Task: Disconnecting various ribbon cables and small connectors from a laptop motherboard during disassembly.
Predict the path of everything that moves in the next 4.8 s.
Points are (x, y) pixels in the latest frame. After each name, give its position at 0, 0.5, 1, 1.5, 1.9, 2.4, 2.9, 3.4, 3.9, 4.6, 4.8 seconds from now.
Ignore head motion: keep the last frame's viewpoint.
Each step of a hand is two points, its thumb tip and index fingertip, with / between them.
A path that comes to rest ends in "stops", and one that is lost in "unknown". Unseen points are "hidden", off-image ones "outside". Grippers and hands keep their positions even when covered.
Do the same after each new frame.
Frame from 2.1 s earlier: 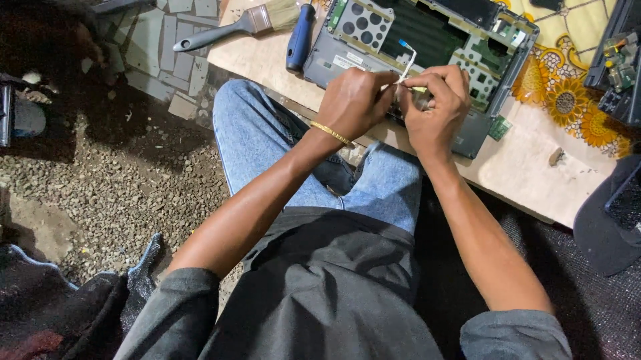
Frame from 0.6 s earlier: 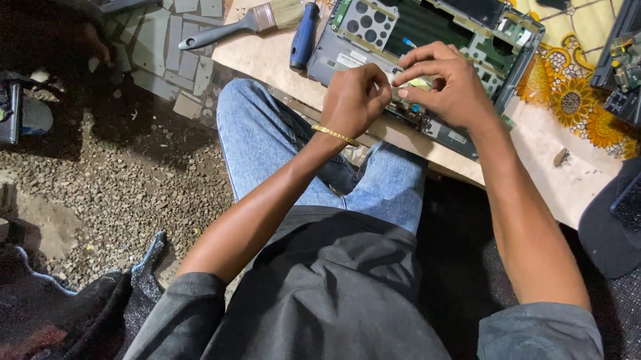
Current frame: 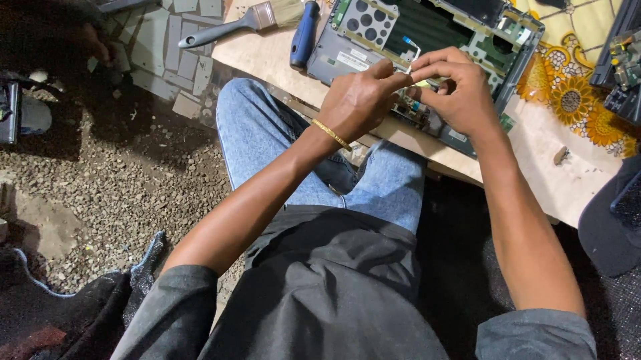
left hand: (398, 87)/(405, 77) (402, 81)/(396, 80) (404, 82)/(395, 81) (373, 97)/(375, 93) (373, 127)/(386, 106) (376, 129)/(393, 98) (372, 122)/(388, 93) (372, 125)/(388, 98) (369, 124)/(389, 95) (379, 124)/(393, 98) (380, 117)/(394, 94)
right hand: (409, 90)/(411, 82) (400, 92)/(409, 81) (404, 88)/(408, 80) (407, 90)/(403, 98) (404, 99)/(400, 100) (406, 91)/(402, 91) (402, 101)/(402, 94) (400, 99)/(402, 95) (415, 98)/(413, 92) (405, 104)/(401, 100) (405, 102)/(402, 97)

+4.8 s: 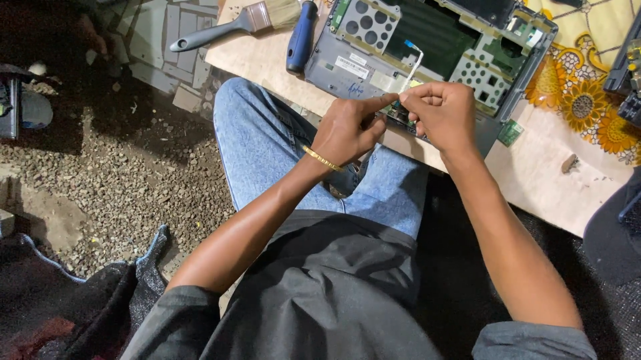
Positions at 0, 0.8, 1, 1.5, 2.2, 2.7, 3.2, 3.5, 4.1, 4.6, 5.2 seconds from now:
left hand: (380, 119)/(396, 95) (381, 120)/(395, 97) (381, 118)/(394, 95) (380, 119)/(395, 98) (378, 116)/(395, 100) (379, 111)/(395, 95) (379, 111)/(396, 92) (382, 111)/(399, 90) (379, 116)/(393, 94) (396, 101)/(394, 99) (392, 105)/(394, 104)
right hand: (407, 102)/(405, 97) (408, 102)/(403, 99) (408, 102)/(403, 99) (409, 103)/(404, 98) (408, 108)/(403, 109) (407, 106)/(401, 102) (409, 102)/(405, 95) (411, 96)/(405, 90) (411, 97)/(408, 89) (415, 91)/(408, 86) (407, 95)/(407, 91)

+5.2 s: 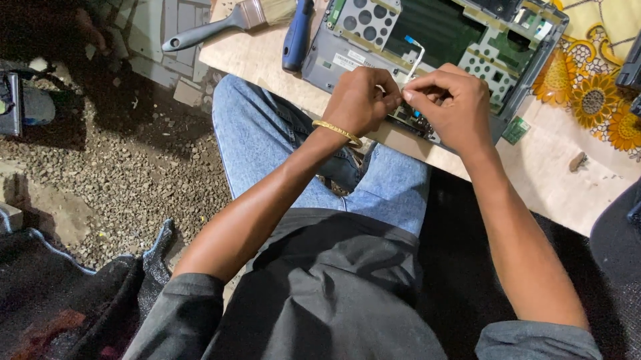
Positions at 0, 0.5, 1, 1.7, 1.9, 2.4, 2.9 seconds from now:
left hand: (393, 103)/(395, 102) (385, 108)/(391, 99) (376, 116)/(386, 105) stops
right hand: (408, 93)/(408, 89) (404, 98)/(404, 91) (401, 104)/(401, 95) (405, 102)/(404, 101) stops

